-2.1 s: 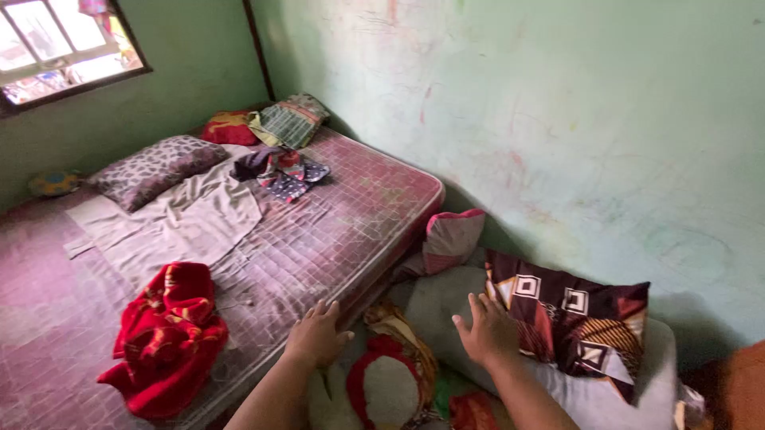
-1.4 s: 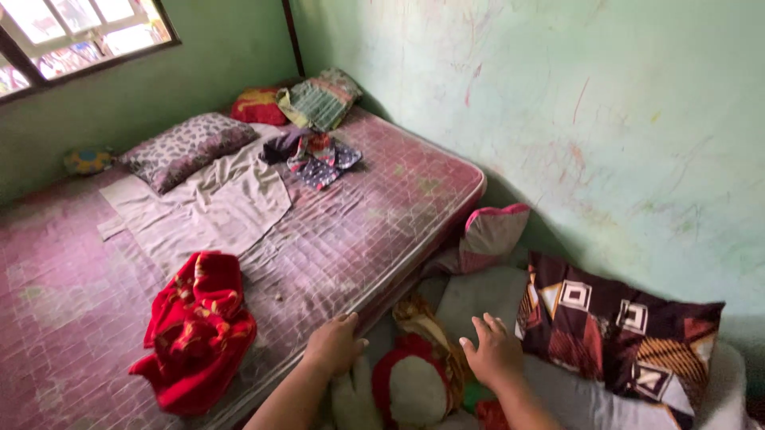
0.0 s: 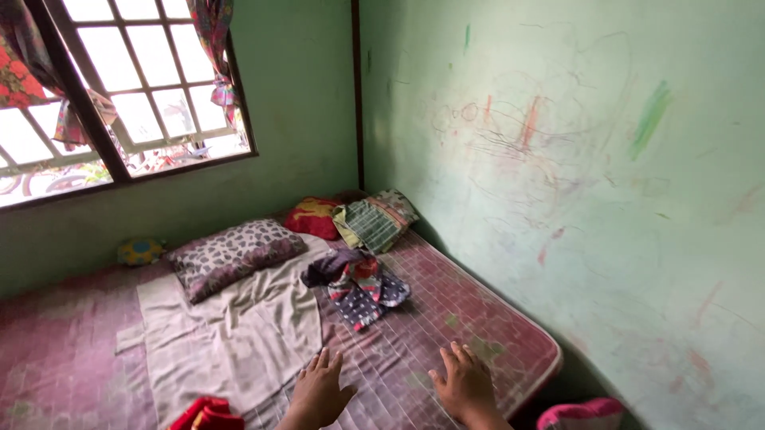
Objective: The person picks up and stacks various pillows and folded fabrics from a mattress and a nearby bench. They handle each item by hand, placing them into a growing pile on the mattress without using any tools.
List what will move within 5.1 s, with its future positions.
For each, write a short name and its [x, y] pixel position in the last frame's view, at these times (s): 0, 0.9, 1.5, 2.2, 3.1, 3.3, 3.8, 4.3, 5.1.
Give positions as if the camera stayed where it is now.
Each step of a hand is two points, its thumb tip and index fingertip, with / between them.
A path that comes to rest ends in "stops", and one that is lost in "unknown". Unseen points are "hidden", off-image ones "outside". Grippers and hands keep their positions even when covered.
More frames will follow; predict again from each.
navy and red patterned cloth: [356, 283] [356, 283] [356, 283] [356, 283] [331, 308] [289, 304] [185, 404] outside outside
left hand: [355, 388]/[340, 352] [308, 301]/[293, 275] [313, 308]/[316, 297] [326, 282]/[319, 264] [309, 310]/[307, 306] [255, 302]/[256, 298] [146, 414]/[132, 403] [212, 374]/[181, 365] [324, 282]/[315, 265]
right hand: [431, 372]/[443, 349] [360, 285]/[370, 271] [368, 272]/[373, 263] [350, 302]/[353, 286] [358, 311]/[352, 299] [316, 293]/[308, 280] [212, 333]/[200, 332] [248, 324]/[248, 312] [356, 262]/[360, 253]

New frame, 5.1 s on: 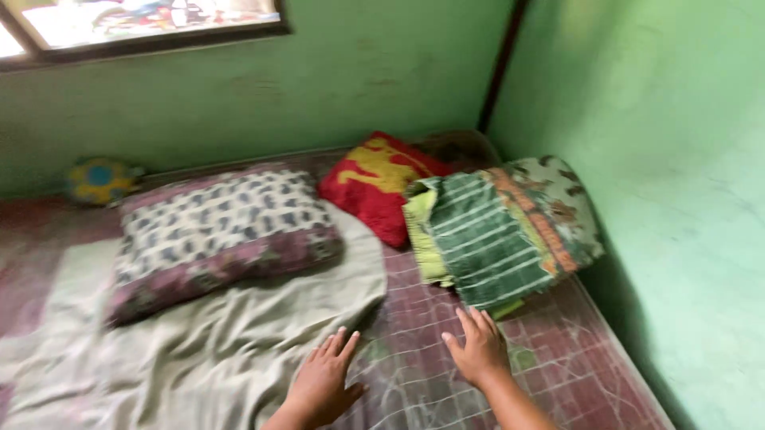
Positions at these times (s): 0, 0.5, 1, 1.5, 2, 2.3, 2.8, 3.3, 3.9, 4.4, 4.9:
green striped folded sheet: [500, 233] [500, 233] [476, 191] [465, 227] [443, 393] [427, 401] [415, 363] [408, 391] outside outside outside
left hand: [366, 389]/[356, 335] [435, 277]/[430, 238] [423, 260]/[431, 241] [407, 310]/[415, 291] unknown
right hand: [446, 336]/[459, 311] [459, 296]/[461, 262] [462, 268]/[458, 263] [452, 310]/[447, 311] outside [446, 388]/[466, 367] [451, 359]/[492, 320] [459, 428]/[489, 397] outside/[351, 396] outside outside/[343, 391]

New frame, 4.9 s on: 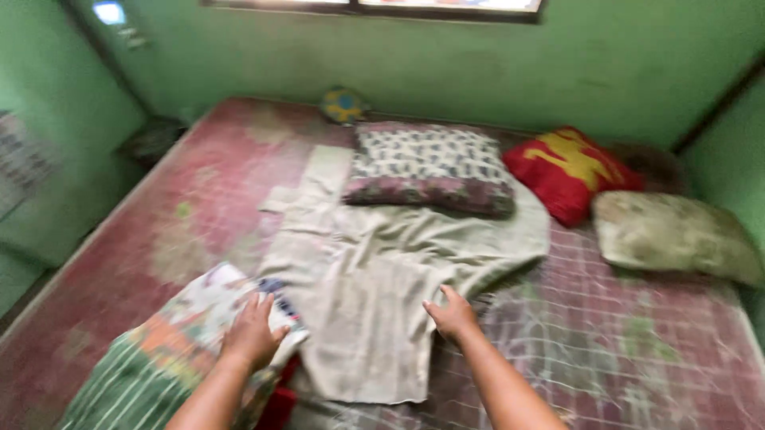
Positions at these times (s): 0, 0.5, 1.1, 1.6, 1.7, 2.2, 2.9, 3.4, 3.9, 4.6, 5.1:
beige stained pillow: [675, 236] [675, 236] [675, 236] [645, 167] [645, 169] [623, 196] [574, 325] [535, 335] [406, 272] [206, 310] [268, 267]
left hand: [289, 329]/[272, 297] [469, 293]/[468, 263] [564, 239]/[565, 206] [563, 230]/[575, 214] [567, 230]/[575, 216] [541, 257]/[551, 255] [489, 357]/[472, 315] [455, 343]/[458, 340] [341, 274]/[344, 269] [213, 315]/[185, 294] [390, 285]/[379, 258]
right hand: [426, 303]/[442, 287] [558, 315]/[575, 307] [592, 243]/[639, 223] [635, 241]/[637, 223] [633, 241]/[636, 228] [620, 270]/[616, 267] [608, 385]/[623, 385] [600, 357]/[598, 351] [489, 264]/[493, 258] [341, 281]/[351, 265] [485, 292]/[495, 279]

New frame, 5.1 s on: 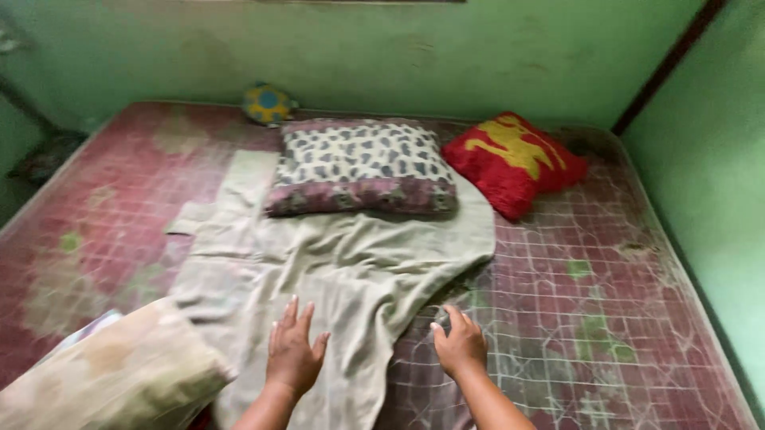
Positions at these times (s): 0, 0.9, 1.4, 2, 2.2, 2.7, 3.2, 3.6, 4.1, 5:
red fuzzy cushion with yellow emblem: [512, 160] [512, 160] [511, 116] [536, 206] [564, 188] [552, 168] [541, 234] [533, 344] hidden outside
left hand: [326, 336]/[311, 306] [440, 252]/[432, 224] [443, 246]/[435, 219] [443, 276]/[429, 243] [449, 280]/[473, 254] [461, 258]/[477, 244] [450, 324]/[465, 312] [448, 386]/[456, 374] outside/[280, 412] outside
right hand: [435, 326]/[444, 308] [467, 221]/[495, 195] [487, 201]/[484, 191] [478, 317]/[474, 313] [488, 287]/[498, 287] [530, 275]/[531, 256] [538, 324]/[529, 315] [539, 390]/[536, 367] [377, 375]/[396, 354] outside/[229, 420]

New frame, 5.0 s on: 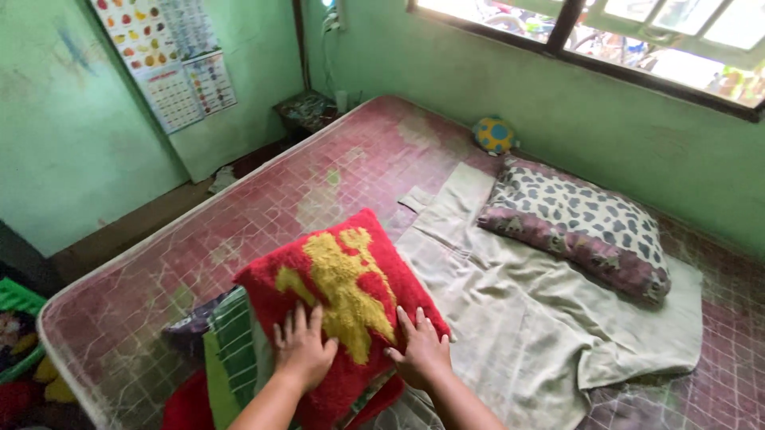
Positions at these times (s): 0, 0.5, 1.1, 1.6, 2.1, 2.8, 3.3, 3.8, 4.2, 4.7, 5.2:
red fuzzy cushion with yellow emblem: [341, 308] [353, 318] stops
cow-print pillow with pink borders: [577, 227] [577, 227] [577, 227] [577, 227] [598, 178] [592, 210] [569, 244] [573, 282] [540, 203] [370, 212] [365, 210]
left hand: [336, 342]/[317, 305] [423, 294]/[419, 267] [464, 262]/[462, 240] [481, 265]/[478, 243] [483, 254]/[478, 231] [502, 237]/[490, 224] [472, 255]/[470, 254] [464, 288]/[460, 278] [432, 206]/[420, 196] [317, 245]/[296, 216] [378, 301]/[372, 264]
right hand: [384, 352]/[399, 308] [460, 325]/[476, 302] [509, 276]/[525, 264] [564, 251]/[588, 237] [594, 280]/[591, 262] [602, 277]/[623, 282] [575, 327]/[583, 330] [588, 372]/[604, 383] [586, 289]/[595, 287] [425, 248]/[445, 226] [412, 292]/[437, 264]

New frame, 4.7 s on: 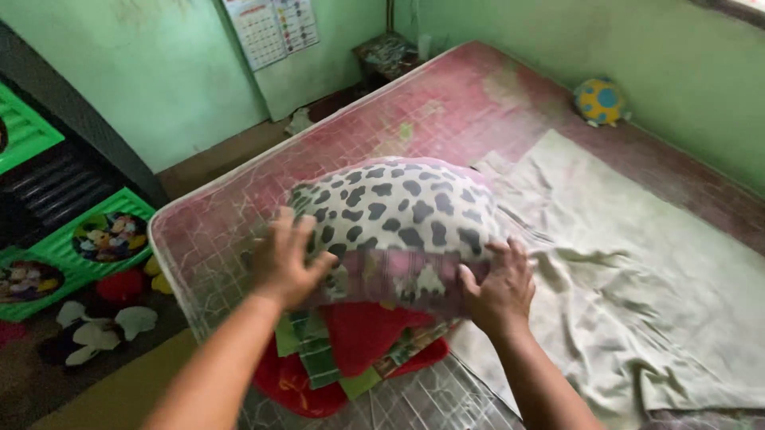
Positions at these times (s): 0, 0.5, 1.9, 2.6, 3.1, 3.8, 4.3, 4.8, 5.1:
cow-print pillow with pink borders: [394, 233] [401, 225] [350, 281] [350, 281] hidden hidden hidden hidden hidden
left hand: [333, 256]/[312, 219] [403, 311]/[400, 270] [342, 419]/[354, 370] outside outside unknown
right hand: [463, 271]/[490, 246] [443, 303]/[476, 274] outside outside unknown

